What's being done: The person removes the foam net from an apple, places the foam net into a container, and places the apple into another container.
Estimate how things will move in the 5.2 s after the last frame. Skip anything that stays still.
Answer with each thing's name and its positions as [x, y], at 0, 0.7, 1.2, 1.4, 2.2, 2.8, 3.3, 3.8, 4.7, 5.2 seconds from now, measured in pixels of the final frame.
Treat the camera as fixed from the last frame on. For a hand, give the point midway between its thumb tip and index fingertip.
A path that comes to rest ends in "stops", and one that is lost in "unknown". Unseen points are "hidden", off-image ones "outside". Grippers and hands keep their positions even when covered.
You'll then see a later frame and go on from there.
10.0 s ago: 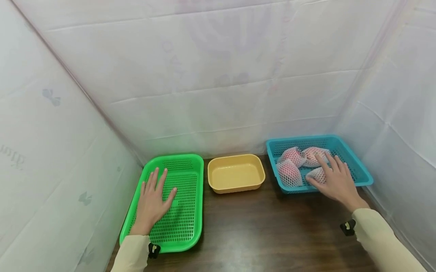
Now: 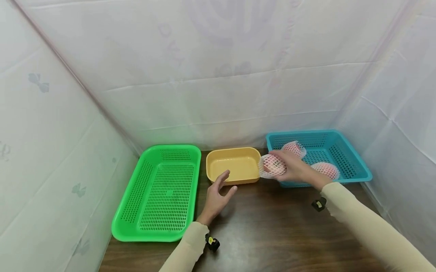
red apple: hidden [265, 174] [257, 179] [254, 183] [244, 192] [239, 196] [236, 197] stops
white foam net: hidden [263, 174] [255, 180] [252, 183] [242, 193] [237, 198] stops

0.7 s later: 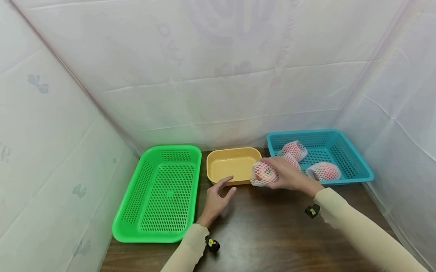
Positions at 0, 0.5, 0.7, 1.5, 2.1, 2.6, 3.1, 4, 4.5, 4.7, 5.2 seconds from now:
red apple: [266, 174] [258, 180] [255, 183] [245, 192] [240, 196] stops
white foam net: [264, 175] [256, 180] [252, 184] [243, 193] [238, 198] stops
left hand: [230, 183] [227, 185] [229, 188] [225, 194] [220, 196] [220, 197] [219, 197] [216, 196] [216, 197] [218, 200] [221, 200]
right hand: [258, 173] [250, 180] [246, 184] [237, 193] [232, 198] stops

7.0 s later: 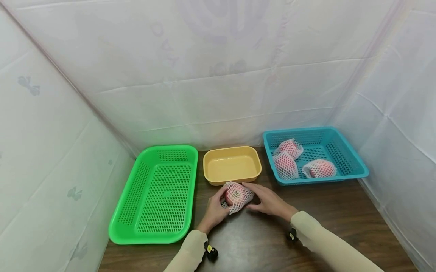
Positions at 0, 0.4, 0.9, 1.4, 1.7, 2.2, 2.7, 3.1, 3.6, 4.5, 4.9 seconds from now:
red apple: [235, 196] [235, 195] [234, 196] [232, 197] [231, 197] [230, 198] [229, 198] [229, 198] [228, 197] [225, 198] [222, 200]
white foam net: [238, 196] [237, 196] [236, 197] [235, 197] [234, 197] [233, 197] [234, 197] [233, 197] [231, 197] [229, 195] [232, 187]
right hand: [239, 196] [240, 195] [240, 193] [241, 192] [241, 191] [240, 191] [240, 189] [240, 189] [236, 192] [236, 187] [238, 177]

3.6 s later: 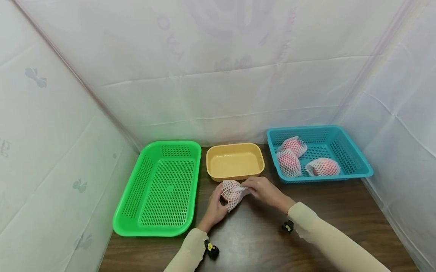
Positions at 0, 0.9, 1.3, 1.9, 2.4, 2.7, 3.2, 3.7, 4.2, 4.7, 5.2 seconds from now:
white foam net: [234, 193] [232, 191] [234, 183] [236, 164] [230, 155] [227, 155] [218, 158] [224, 162] stops
right hand: [238, 188] [239, 183] [241, 173] [242, 160] [234, 160] [228, 163] [220, 170] [220, 173] [222, 174] [223, 175] [226, 184]

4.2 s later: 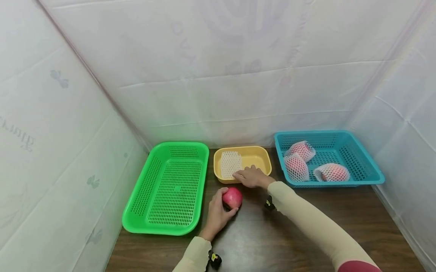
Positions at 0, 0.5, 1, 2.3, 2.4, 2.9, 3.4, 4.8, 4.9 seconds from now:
red apple: [232, 198] [234, 198] [233, 198] [205, 172] [202, 171] [186, 168] [176, 170] [160, 185] [160, 184]
left hand: [228, 200] [231, 198] [228, 197] [203, 172] [199, 171] [182, 168] [172, 169] [152, 186] [153, 186]
right hand: [229, 176] [230, 177] [233, 186] [213, 189] [210, 190] [200, 191] [192, 196] unknown

